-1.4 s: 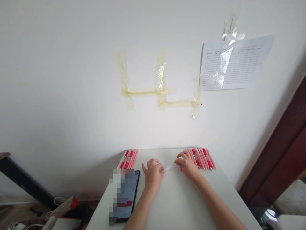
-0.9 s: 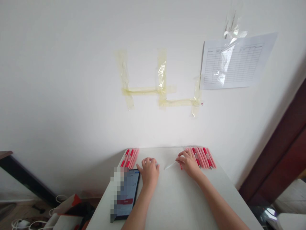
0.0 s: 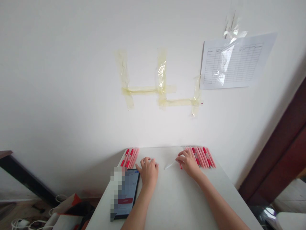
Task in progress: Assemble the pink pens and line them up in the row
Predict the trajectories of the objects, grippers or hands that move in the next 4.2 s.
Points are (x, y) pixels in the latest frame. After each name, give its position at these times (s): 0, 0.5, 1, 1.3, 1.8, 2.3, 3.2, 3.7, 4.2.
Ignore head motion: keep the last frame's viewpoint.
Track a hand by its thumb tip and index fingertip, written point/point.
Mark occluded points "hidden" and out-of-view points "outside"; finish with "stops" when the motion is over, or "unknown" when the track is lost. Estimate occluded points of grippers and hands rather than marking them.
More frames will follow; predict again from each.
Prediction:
white pen refill: (170, 165) (170, 165) (170, 167) (163, 161) (159, 161) (159, 160) stops
pink pen cap: (181, 167) (181, 167) (181, 167) (181, 167) (181, 167) (181, 167) (175, 166) (171, 167) (173, 165)
left hand: (155, 165)/(155, 162) (157, 164)/(157, 164) (167, 171)/(167, 173) (160, 168)/(161, 170) (158, 166)/(158, 167) (158, 166)/(157, 166) (163, 168)/(164, 166) (167, 170)/(168, 171) (167, 170)/(168, 170)
right hand: (180, 160)/(175, 161) (179, 160)/(175, 160) (176, 162)/(172, 163) (178, 161)/(175, 159) (178, 161)/(175, 161) (178, 161)/(176, 161) (179, 164)/(175, 165) (175, 166)/(171, 165) (178, 163)/(174, 162)

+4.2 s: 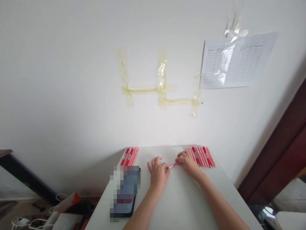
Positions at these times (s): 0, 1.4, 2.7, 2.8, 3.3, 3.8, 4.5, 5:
small pink pen tip: (169, 168) (168, 168) (167, 166) (166, 166) (164, 165) (163, 165) hidden hidden
left hand: (168, 169)/(168, 169) (167, 169)/(168, 171) (165, 169)/(166, 170) (165, 167)/(165, 169) (162, 166)/(162, 167) (162, 165)/(163, 167) (167, 170)/(168, 170) (168, 169)/(169, 170)

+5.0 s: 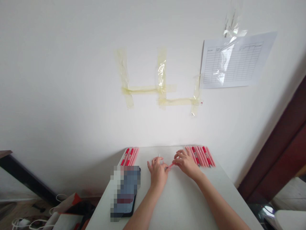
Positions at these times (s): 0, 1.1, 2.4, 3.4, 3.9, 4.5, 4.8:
white pen refill: (159, 156) (159, 156) (159, 156) (159, 156) (159, 156) (165, 158) (165, 159)
left hand: (168, 169)/(169, 169) (166, 167)/(166, 168) (165, 167)/(166, 167) (156, 164)/(157, 164) (158, 162)/(160, 162) (166, 165)/(168, 165) (167, 167)/(167, 166)
right hand: (175, 163)/(171, 164) (177, 163)/(171, 165) (177, 163)/(170, 162) (180, 161)/(176, 160) (179, 159)/(174, 157) (172, 164)/(170, 164) (174, 162)/(172, 163)

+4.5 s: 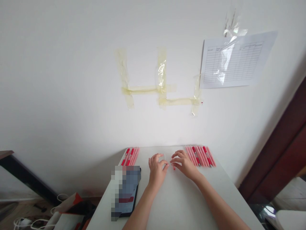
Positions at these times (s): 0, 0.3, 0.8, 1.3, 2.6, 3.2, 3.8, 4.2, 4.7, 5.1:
white pen refill: (164, 158) (165, 159) (167, 161) (169, 159) (169, 161) (172, 159) (172, 159) (170, 161) (171, 162) (174, 158)
left hand: (167, 165)/(168, 165) (167, 167)/(167, 166) (161, 166)/(162, 168) (161, 163)/(163, 163) (165, 163)/(167, 163) (163, 163)/(164, 163) (162, 163)/(164, 163) (164, 163)/(166, 163) (165, 164)/(167, 163) (157, 164)/(156, 160)
right hand: (172, 164)/(170, 164) (174, 162)/(173, 162) (178, 161)/(176, 161) (178, 158)/(176, 158) (174, 160)/(171, 160) (178, 156)/(176, 156) (178, 156)/(175, 157) (176, 159)/(173, 158) (176, 161)/(174, 161) (178, 159)/(175, 159)

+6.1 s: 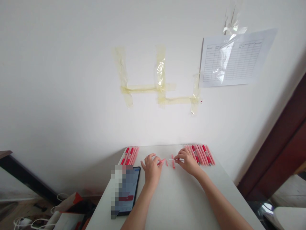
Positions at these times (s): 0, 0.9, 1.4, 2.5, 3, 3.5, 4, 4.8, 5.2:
white pen refill: (174, 160) (170, 160) (170, 161) (172, 160) (172, 158) (171, 160) (169, 162) (169, 160) (160, 156)
left hand: (160, 164)/(161, 162) (165, 164)/(166, 163) (166, 164)/(168, 164) (166, 163)/(166, 163) (164, 164)/(165, 162) (165, 164)/(166, 163) (166, 164)/(167, 164) (165, 162)/(165, 162) (156, 161)/(155, 163)
right hand: (176, 160)/(174, 160) (174, 161)/(171, 160) (172, 161)/(169, 160) (174, 160)/(172, 158) (177, 156)/(176, 158) (174, 161)/(172, 161) (172, 161)/(169, 162) (173, 160)/(170, 153) (175, 160)/(172, 154)

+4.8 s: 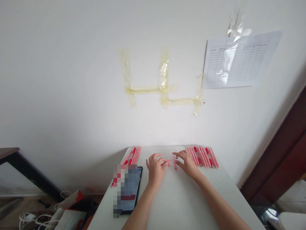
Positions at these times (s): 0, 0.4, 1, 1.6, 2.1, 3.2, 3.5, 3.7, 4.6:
white pen refill: (171, 160) (162, 157) stops
pink pen barrel: (165, 163) (158, 162) (158, 163) (158, 160) hidden (158, 160) stops
left hand: (167, 163)/(167, 163) (158, 161)/(157, 163) (157, 162)/(157, 163) (165, 165)/(165, 163) stops
right hand: (175, 161)/(172, 154) (177, 161)/(174, 155) (174, 164)/(171, 163) (174, 167)/(168, 167) (176, 166)/(168, 166) (173, 168)/(165, 168) (173, 168)/(168, 170) (173, 168)/(169, 170) (175, 161)/(172, 160)

